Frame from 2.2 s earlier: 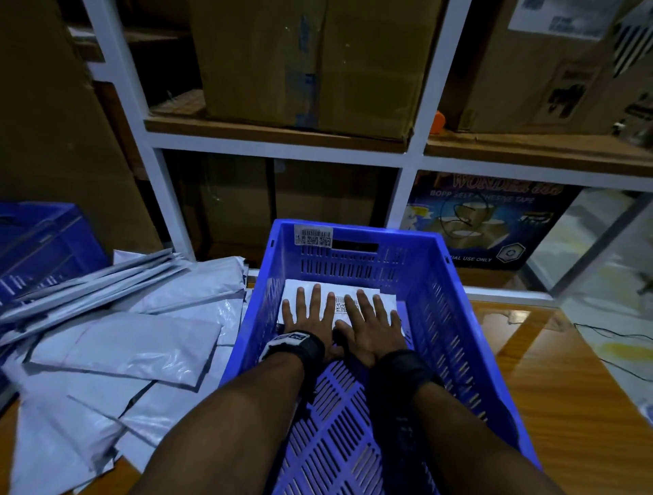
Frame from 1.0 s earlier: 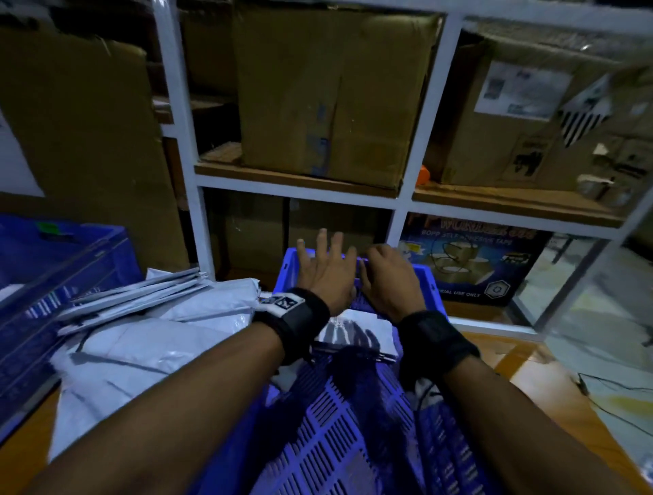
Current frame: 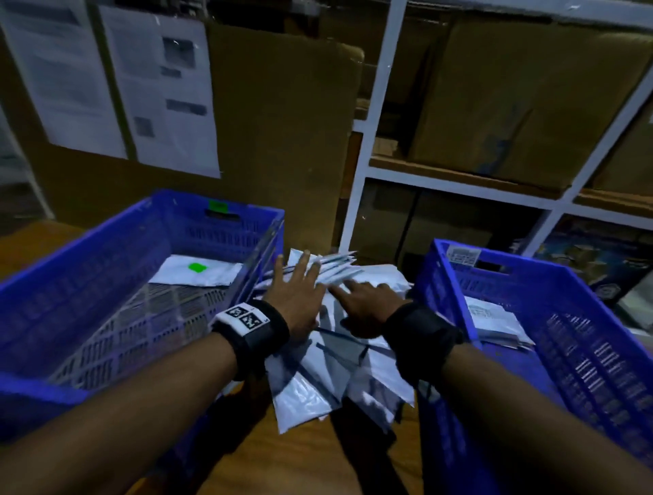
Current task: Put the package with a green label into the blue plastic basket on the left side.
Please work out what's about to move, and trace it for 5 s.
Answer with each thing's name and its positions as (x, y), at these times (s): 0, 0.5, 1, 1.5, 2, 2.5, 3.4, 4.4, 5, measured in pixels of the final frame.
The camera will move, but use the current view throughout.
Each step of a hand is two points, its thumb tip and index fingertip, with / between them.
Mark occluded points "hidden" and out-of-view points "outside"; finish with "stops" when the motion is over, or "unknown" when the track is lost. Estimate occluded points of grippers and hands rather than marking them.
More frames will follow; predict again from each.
white package with green label: (316, 261) (316, 261) (362, 252) (393, 218) (337, 215) (242, 177) (190, 226) (214, 271) (212, 269)
left hand: (318, 315)/(322, 280) (317, 326)/(328, 282) (333, 253)/(338, 232) (383, 242)/(384, 182) (375, 247)/(342, 233) (224, 174)/(235, 178) (162, 227)/(179, 203) (183, 272)/(189, 253) (205, 290)/(206, 255)
right hand: (341, 320)/(329, 284) (340, 322)/(339, 307) (382, 255)/(369, 233) (419, 233)/(417, 205) (371, 250)/(371, 222) (218, 221)/(214, 190) (193, 218)/(198, 213) (213, 277)/(220, 257) (199, 271)/(213, 254)

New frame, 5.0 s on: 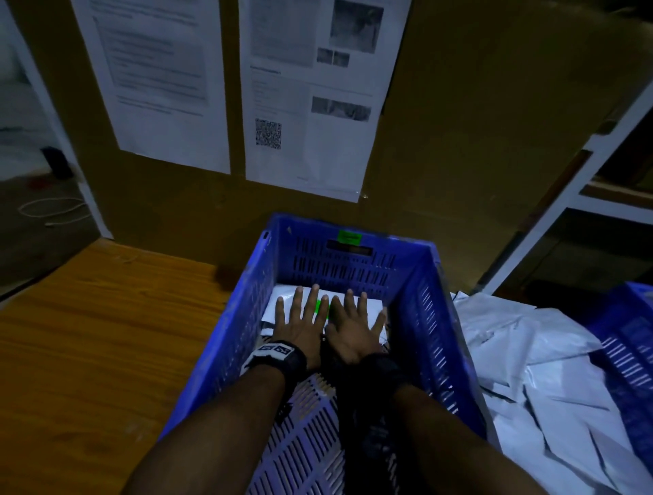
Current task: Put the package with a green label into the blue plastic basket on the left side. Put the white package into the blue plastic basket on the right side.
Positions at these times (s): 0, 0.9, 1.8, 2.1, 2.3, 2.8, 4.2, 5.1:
white package with barcode label: hidden hidden hidden hidden hidden hidden (535, 321) (571, 306)
left hand: (329, 343)/(324, 295) (313, 349)/(319, 296) (333, 349)/(320, 298) (326, 346)/(319, 298) (318, 346)/(320, 296) (348, 303)/(335, 251) (523, 330)/(513, 294) (533, 316)/(535, 288)
right hand: (327, 322)/(334, 294) (315, 314)/(324, 295) (328, 317)/(340, 296) (321, 321)/(345, 300) (318, 312)/(343, 296) (360, 236)/(365, 217) (555, 356)/(544, 327) (596, 310)/(582, 287)

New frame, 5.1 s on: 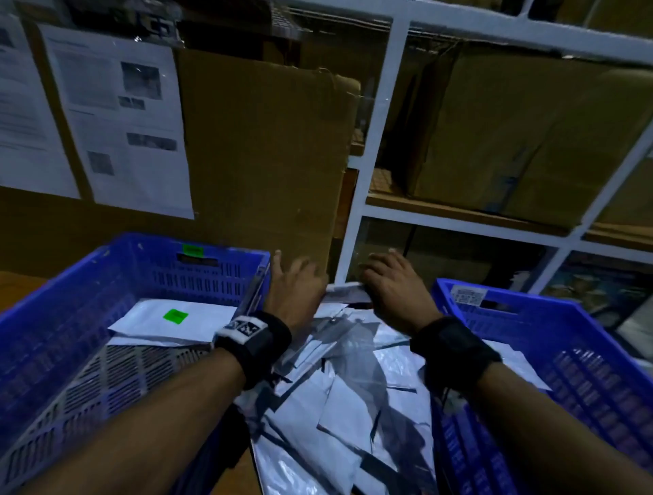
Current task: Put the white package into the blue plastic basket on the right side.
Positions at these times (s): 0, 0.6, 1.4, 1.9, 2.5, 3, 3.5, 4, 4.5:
white package with barcode label: (345, 294) (418, 293) (613, 321) (610, 330) (593, 355) (536, 377) (514, 429) (504, 424) (497, 415)
left hand: (320, 305)/(324, 282) (378, 282)/(377, 241) (570, 336)/(603, 286) outside/(592, 352) (585, 365)/(576, 353) (532, 400)/(525, 375) (514, 476)/(499, 414) outside/(493, 413) outside/(489, 410)
right hand: (367, 296)/(359, 278) (453, 288)/(451, 284) (650, 355)/(646, 341) outside/(644, 361) (641, 366)/(649, 305) (581, 388)/(567, 386) (533, 457)/(512, 419) (528, 449)/(503, 410) (525, 453)/(502, 403)

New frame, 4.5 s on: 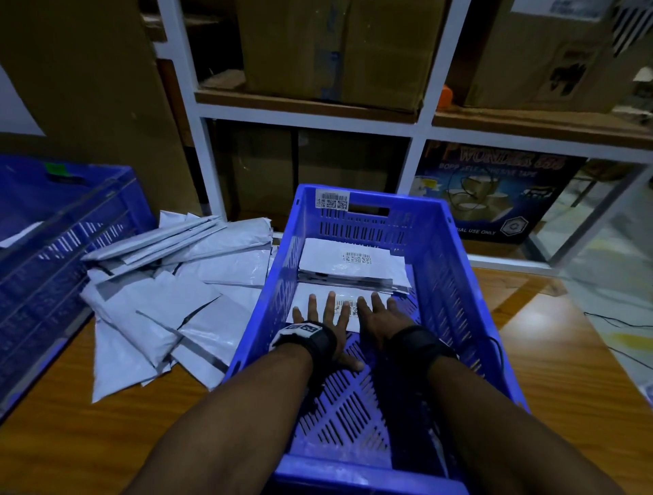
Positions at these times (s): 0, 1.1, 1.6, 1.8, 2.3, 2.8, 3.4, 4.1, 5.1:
white package with barcode label and black stripe: hidden hidden hidden hidden hidden hidden hidden (130, 215) (163, 173)
left hand: (362, 372)/(343, 305) (360, 368)/(341, 304) (359, 369)/(343, 304) (359, 369)/(342, 303) (367, 304)/(354, 248) (305, 206)/(297, 136) (142, 194)/(141, 140) (144, 243)/(148, 210) (127, 167)/(114, 111)
right hand: (366, 339)/(361, 300) (346, 333)/(360, 303) (357, 348)/(360, 305) (356, 350)/(359, 303) (368, 278)/(371, 260) (344, 200)/(340, 147) (156, 174)/(164, 151) (159, 250)/(161, 225) (187, 159)/(193, 138)

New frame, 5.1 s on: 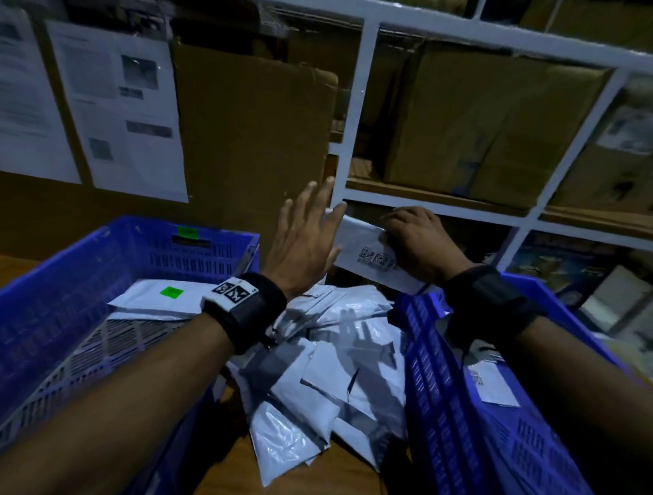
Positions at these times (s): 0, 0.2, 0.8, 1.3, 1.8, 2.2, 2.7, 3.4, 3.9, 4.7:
white package with barcode label and black stripe: (372, 255) (395, 254) (532, 275) (577, 284) (559, 278) (575, 280) (524, 309) (496, 377) (497, 379) (507, 380)
left hand: (337, 247)/(340, 202) (352, 247)/(357, 201) (497, 264)/(514, 231) (563, 312)/(534, 250) (554, 343)/(510, 279) (515, 320)/(521, 293) (494, 312)/(494, 289) (473, 409)/(458, 371) (491, 426)/(456, 370) (484, 428)/(457, 365)
right hand: (384, 243)/(381, 224) (402, 236)/(401, 222) (531, 271)/(534, 274) (566, 289)/(569, 296) (544, 304)/(537, 309) (546, 311)/(545, 289) (522, 314)/(511, 294) (488, 393)/(477, 373) (490, 399)/(476, 371) (477, 410)/(469, 371)

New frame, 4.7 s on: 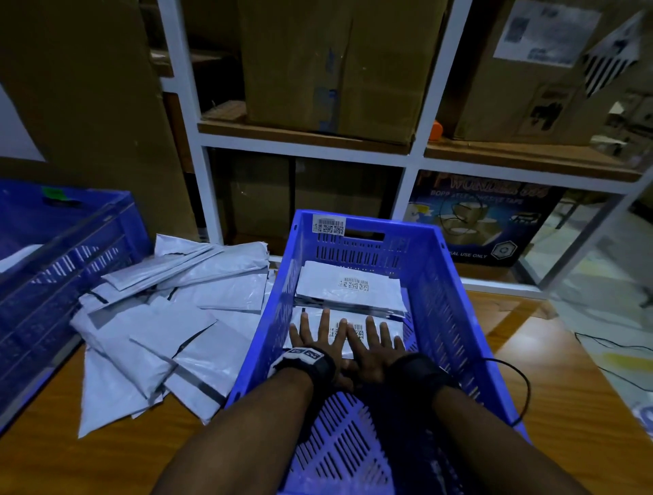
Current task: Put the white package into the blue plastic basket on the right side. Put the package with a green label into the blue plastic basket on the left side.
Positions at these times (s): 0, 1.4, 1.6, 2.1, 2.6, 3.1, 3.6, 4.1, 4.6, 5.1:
left hand: (352, 383)/(340, 322) (358, 394)/(343, 323) (356, 394)/(341, 321) (346, 338)/(335, 286) (361, 333)/(344, 287) (357, 331)/(342, 280) (360, 264)/(351, 227) (271, 210)/(268, 146) (112, 252)/(110, 190) (119, 298)/(126, 247)
right hand: (342, 366)/(350, 327) (344, 350)/(361, 322) (346, 347)/(362, 318) (379, 320)/(384, 313) (349, 313)/(354, 287) (350, 312)/(353, 287) (375, 263)/(371, 232) (286, 195)/(285, 165) (128, 239)/(130, 196) (156, 360)/(167, 313)

